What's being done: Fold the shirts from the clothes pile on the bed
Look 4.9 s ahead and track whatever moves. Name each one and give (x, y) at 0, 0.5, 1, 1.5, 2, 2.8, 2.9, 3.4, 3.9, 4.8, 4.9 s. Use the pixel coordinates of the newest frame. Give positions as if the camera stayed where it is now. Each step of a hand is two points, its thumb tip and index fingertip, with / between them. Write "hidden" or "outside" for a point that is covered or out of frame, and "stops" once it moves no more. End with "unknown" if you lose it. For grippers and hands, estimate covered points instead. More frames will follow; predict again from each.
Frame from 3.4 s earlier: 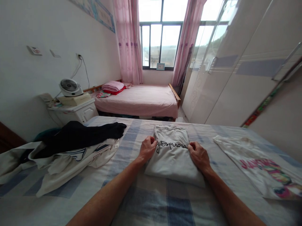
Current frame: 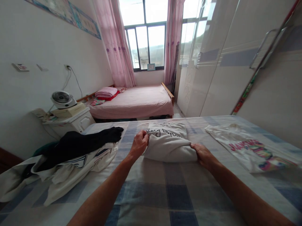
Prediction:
pale gray T-shirt with black cursive lettering: (169, 143) (169, 139) (168, 148) (167, 152) (169, 150) (169, 159) (169, 154) (167, 106) (166, 148) (167, 154) (167, 154)
left hand: (151, 137)/(149, 139) (141, 134)/(141, 135) (153, 162)/(153, 163) (142, 162)/(144, 163) (152, 161)/(153, 159) (140, 175)/(140, 177) (141, 154)/(141, 157) (141, 95)/(139, 98) (138, 152)/(138, 147) (132, 152)/(134, 145) (138, 143)/(139, 137)
right hand: (189, 144)/(190, 149) (192, 139)/(192, 141) (188, 156)/(184, 155) (192, 166)/(186, 164) (192, 160)/(188, 158) (202, 177)/(194, 174) (199, 157)/(195, 158) (198, 101)/(197, 101) (195, 156)/(192, 149) (205, 154)/(201, 145) (196, 143)/(197, 135)

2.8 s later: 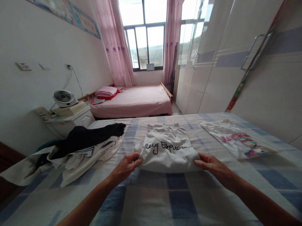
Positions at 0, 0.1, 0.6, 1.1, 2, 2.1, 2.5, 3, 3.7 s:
pale gray T-shirt with black cursive lettering: (168, 149) (168, 144) (166, 103) (165, 140) (166, 147) (166, 147) (166, 147) (166, 147) (162, 133)
left hand: (143, 159)/(143, 162) (144, 142)/(144, 145) (143, 92)/(141, 95) (141, 142)/(140, 138) (135, 144)/(136, 138) (139, 136)/(140, 132) (144, 130)/(145, 126) (144, 119)/(144, 117) (135, 156)/(135, 148)
right hand: (195, 160)/(189, 159) (193, 145)/(190, 146) (193, 97)/(192, 97) (190, 145)/(188, 140) (199, 145)/(196, 137) (193, 136)/(193, 130) (187, 127)/(185, 124) (183, 119)/(183, 117) (166, 140)/(164, 141)

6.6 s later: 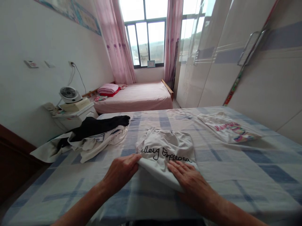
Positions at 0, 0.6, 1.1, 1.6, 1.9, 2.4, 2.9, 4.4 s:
pale gray T-shirt with black cursive lettering: (168, 156) (179, 96) (163, 138) (161, 139) (161, 139) (163, 135) (165, 135) (162, 142)
left hand: (136, 163)/(141, 159) (151, 81)/(154, 80) (132, 129)/(134, 127) (151, 140)/(150, 131) (147, 124)/(144, 121) (152, 128)/(156, 128) (155, 138)/(162, 139) (147, 130)/(150, 133)
right hand: (181, 190)/(167, 167) (200, 94)/(196, 90) (162, 156)/(158, 154) (169, 138)/(166, 132) (170, 120)/(170, 116) (167, 117)/(168, 112) (167, 113)/(163, 118) (173, 131)/(166, 129)

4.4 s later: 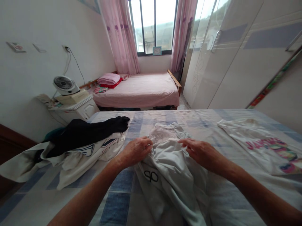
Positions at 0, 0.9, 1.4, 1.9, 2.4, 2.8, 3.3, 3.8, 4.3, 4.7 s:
pale gray T-shirt with black cursive lettering: (172, 169) (176, 167) (176, 167) (171, 162) (172, 163) (173, 159) (174, 160) (173, 160) (187, 135) (192, 129)
left hand: (151, 147)/(154, 150) (175, 194)/(181, 169) (160, 148)/(163, 149) (150, 126)/(149, 124) (147, 159)/(149, 151) (149, 133)/(146, 137) (141, 139)/(140, 135) (138, 143)/(141, 136) (132, 100)/(133, 96) (149, 66)/(146, 63)
right hand: (188, 150)/(176, 145) (186, 147)/(179, 144) (185, 138)/(186, 142) (190, 132)/(188, 130) (185, 141)/(183, 142) (192, 113)/(191, 110) (156, 224)/(152, 198) (156, 203)/(150, 192) (243, 114)/(231, 108) (240, 65)/(230, 66)

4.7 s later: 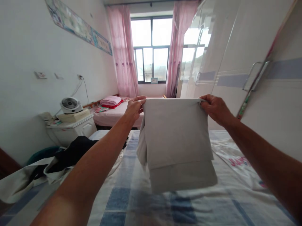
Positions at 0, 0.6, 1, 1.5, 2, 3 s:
pale gray T-shirt with black cursive lettering: (177, 143) (167, 154) (167, 154) (165, 153) (162, 156) (159, 153)
left hand: (148, 99)/(146, 97) (142, 157)/(143, 155) (144, 161)/(147, 160) (143, 158)/(146, 156) (148, 165)/(150, 166) (128, 150)/(128, 152)
right hand: (202, 103)/(198, 102) (196, 158)/(193, 159) (189, 153)/(188, 155) (169, 172)/(167, 174) (175, 163)/(172, 161) (194, 151)/(194, 152)

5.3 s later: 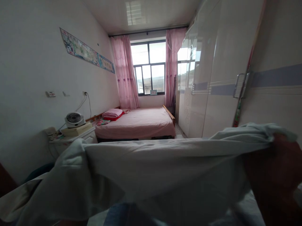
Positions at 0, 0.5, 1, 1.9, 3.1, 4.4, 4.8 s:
pale gray T-shirt with black cursive lettering: (160, 173) (183, 177) (172, 170) (171, 182) (174, 182) (174, 198) (187, 190)

